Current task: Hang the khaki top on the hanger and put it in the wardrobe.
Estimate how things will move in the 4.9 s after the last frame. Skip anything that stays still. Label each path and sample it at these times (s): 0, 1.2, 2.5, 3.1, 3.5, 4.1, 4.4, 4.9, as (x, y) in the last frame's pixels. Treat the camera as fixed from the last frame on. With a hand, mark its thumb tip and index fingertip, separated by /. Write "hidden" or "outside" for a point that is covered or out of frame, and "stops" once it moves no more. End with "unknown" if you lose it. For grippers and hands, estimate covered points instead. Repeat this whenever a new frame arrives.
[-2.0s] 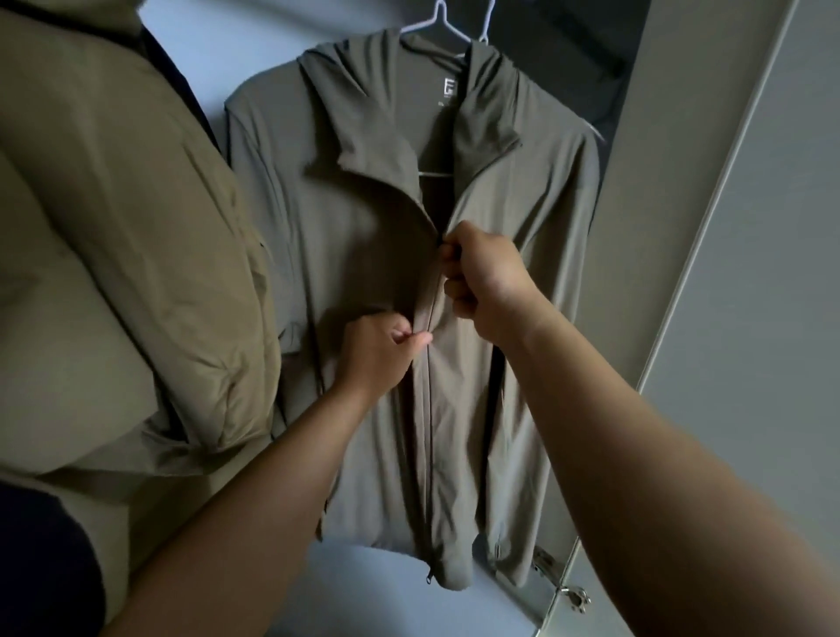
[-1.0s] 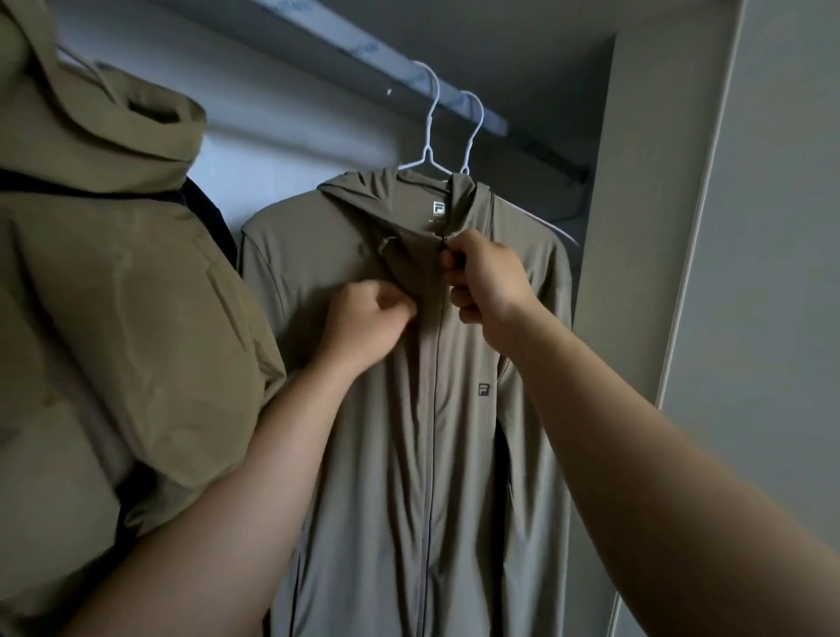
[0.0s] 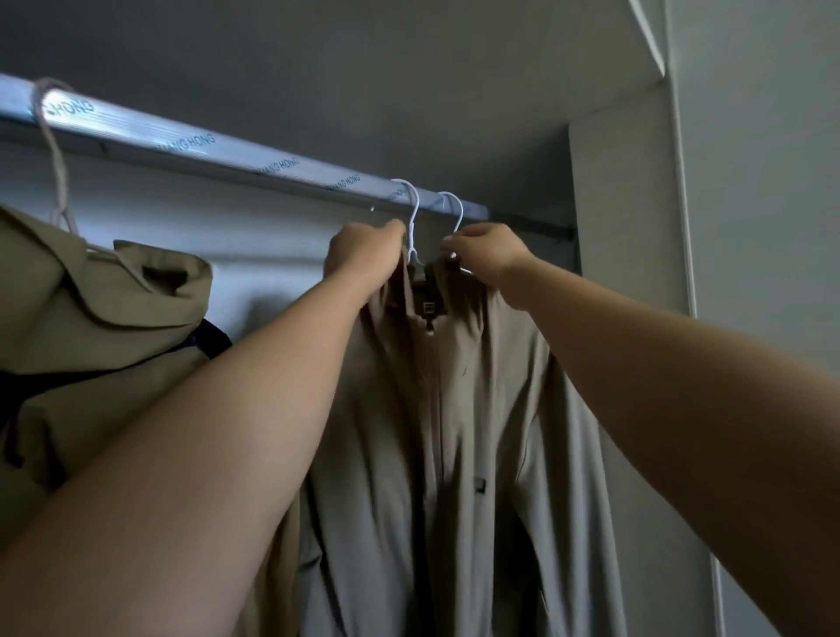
khaki hooded zip top: (440, 479) (462, 489) (443, 494) (441, 492) (445, 485) (438, 467) (436, 456) (442, 452)
left hand: (397, 231)/(397, 256) (281, 384)/(280, 404) (268, 390)/(280, 400) (282, 306)/(294, 342) (300, 287)/(312, 331) (374, 270)/(355, 280) (375, 256)/(363, 263) (363, 248)/(361, 246)
right hand: (446, 249)/(443, 257) (554, 287)/(580, 302) (620, 372)/(610, 377) (529, 288)/(551, 306) (514, 272)/(531, 301) (450, 254)/(460, 258) (431, 266)/(450, 244) (470, 234)/(472, 221)

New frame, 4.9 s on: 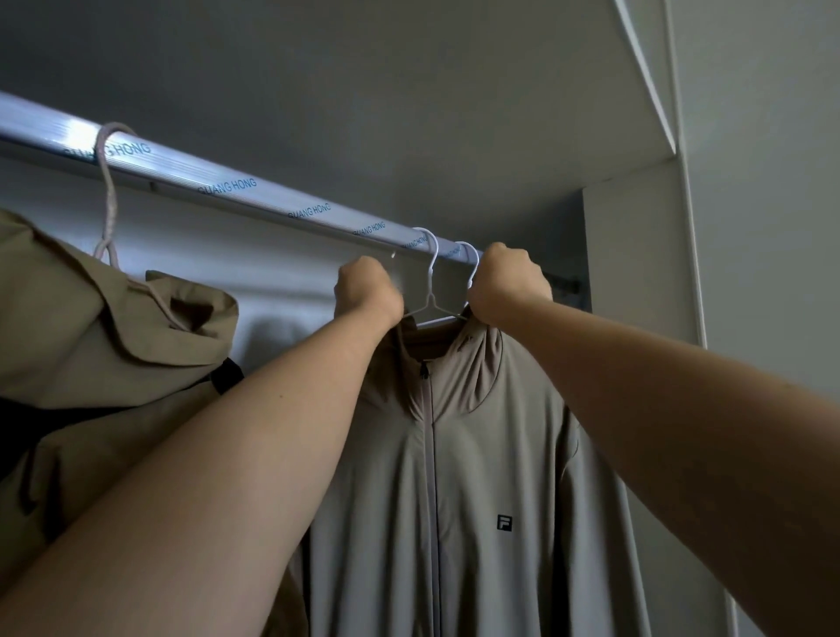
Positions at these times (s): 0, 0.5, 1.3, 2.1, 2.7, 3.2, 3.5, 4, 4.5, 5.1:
khaki hooded zip top: (446, 506) (451, 512) (443, 531) (466, 544) (406, 564) (358, 611) (366, 428) stops
white wire hanger: (430, 311) (430, 311) (430, 311) (428, 297) (323, 260) (268, 230) (289, 299) stops
white wire hanger: (470, 282) (470, 282) (470, 282) (470, 282) (470, 282) (470, 282) (488, 326) (477, 327) (477, 322) (479, 301)
left hand: (380, 290)/(378, 288) (344, 320)/(351, 331) (285, 348)/(289, 387) (426, 294)/(431, 299) (312, 275)/(325, 269) (271, 263)/(274, 245) (395, 282)/(418, 286) (518, 333)/(534, 344) (465, 320)/(468, 330) (450, 291)/(465, 285)
right hand: (488, 285)/(490, 273) (487, 310)/(469, 301) (532, 338)/(548, 362) (529, 343)/(543, 367) (420, 348)/(425, 376) (362, 359)/(377, 403) (491, 318)/(473, 366) (536, 364)/(544, 333) (533, 359)/(531, 347) (528, 311)/(524, 337)

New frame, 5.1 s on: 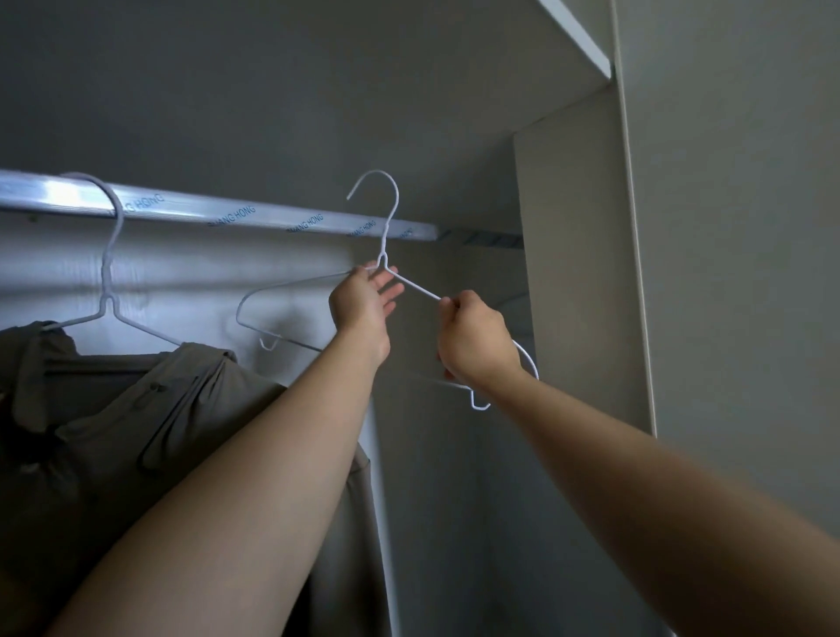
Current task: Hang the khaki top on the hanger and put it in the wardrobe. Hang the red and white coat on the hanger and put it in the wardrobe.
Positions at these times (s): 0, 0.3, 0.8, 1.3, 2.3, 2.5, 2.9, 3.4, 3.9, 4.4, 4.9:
white wire hanger: (383, 289) (432, 321) (525, 441) hidden hidden hidden hidden hidden hidden hidden hidden
left hand: (366, 274)/(383, 266) (415, 304)/(437, 300) (515, 427)/(544, 429) unknown
right hand: (447, 293)/(447, 322) (505, 369)/(486, 391) (628, 532)/(611, 545) unknown

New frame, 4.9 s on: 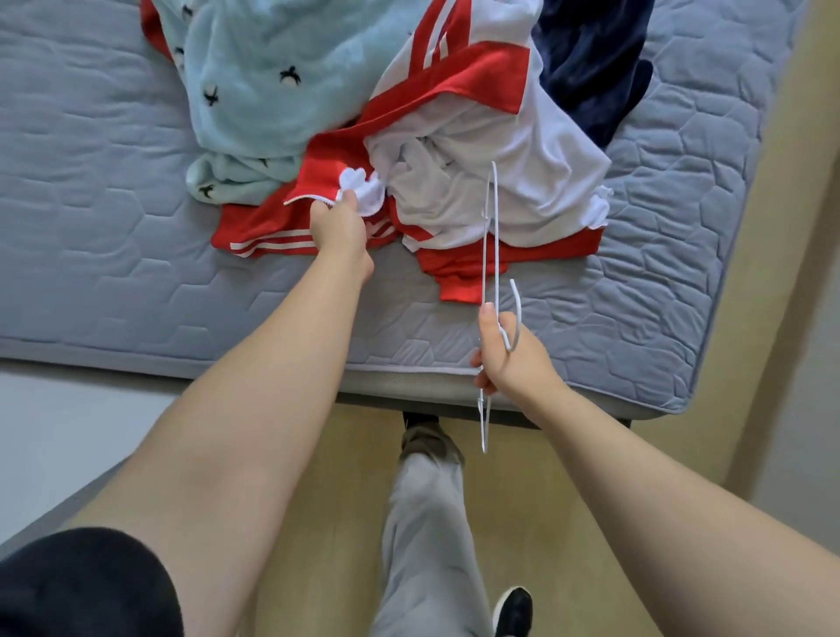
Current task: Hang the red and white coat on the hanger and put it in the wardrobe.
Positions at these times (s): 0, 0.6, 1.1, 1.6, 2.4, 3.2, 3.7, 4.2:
white wire hanger: (493, 313) (787, 444) hidden hidden hidden hidden hidden hidden
red and white coat: (440, 164) (537, 282) outside outside hidden hidden hidden hidden
left hand: (351, 196)/(349, 197) (376, 339)/(401, 328) unknown
right hand: (482, 304)/(482, 341) (812, 464)/(747, 493) unknown

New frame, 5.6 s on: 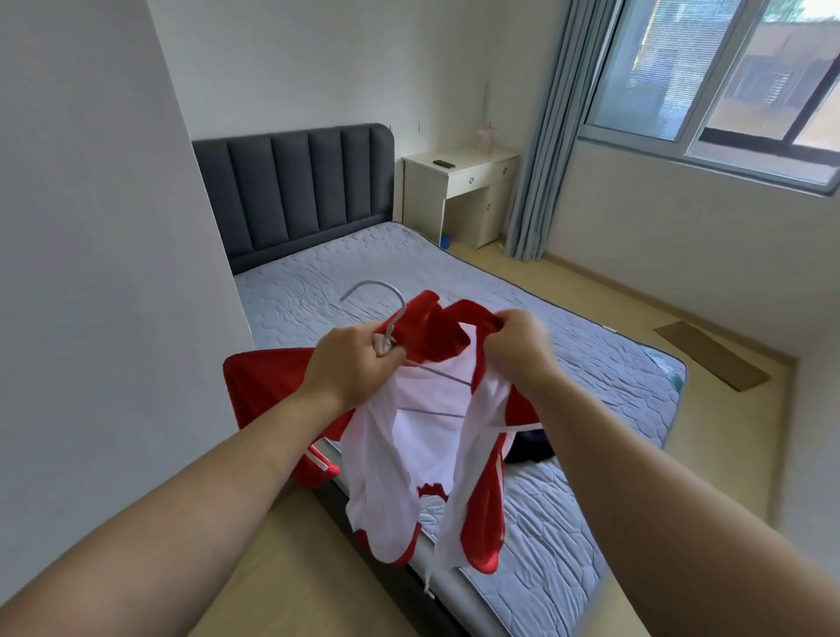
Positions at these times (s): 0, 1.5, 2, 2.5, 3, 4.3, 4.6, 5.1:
white wire hanger: (391, 361) (87, 624) hidden hidden hidden hidden hidden hidden
red and white coat: (413, 433) (240, 605) outside hidden hidden hidden hidden hidden
left hand: (402, 344)/(384, 357) (123, 560)/(110, 569) unknown
right hand: (495, 341)/(479, 344) (217, 555)/(238, 569) unknown

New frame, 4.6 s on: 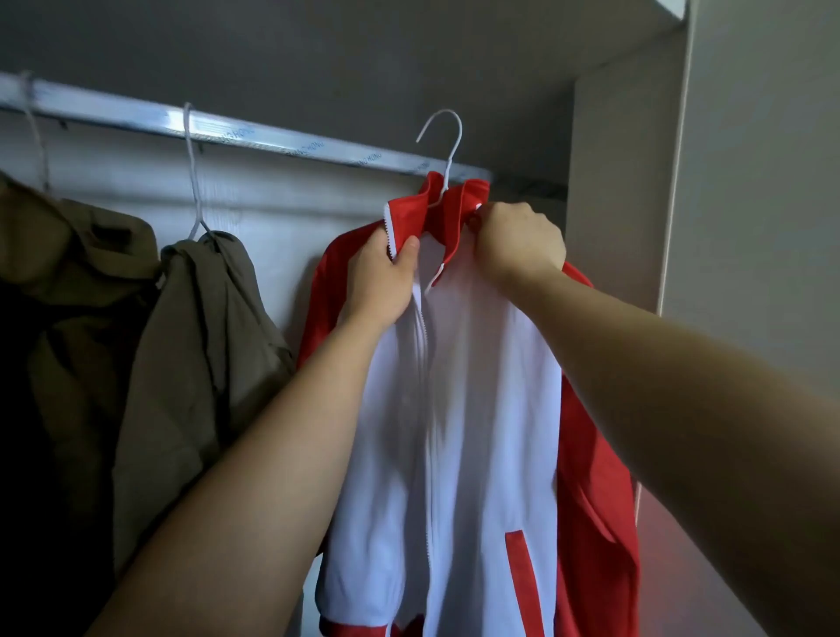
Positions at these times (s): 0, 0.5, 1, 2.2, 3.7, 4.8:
white wire hanger: (444, 197) (402, 214) (400, 231) hidden hidden hidden
red and white coat: (459, 420) (435, 411) (438, 434) (448, 452) (453, 518) (446, 536)
left hand: (411, 240)/(409, 241) (373, 282)/(369, 255) (378, 331)/(376, 300) (363, 617)/(358, 632) outside outside
right hand: (481, 223)/(481, 242) (444, 231)/(448, 245) (442, 279)/(463, 254) outside outside outside

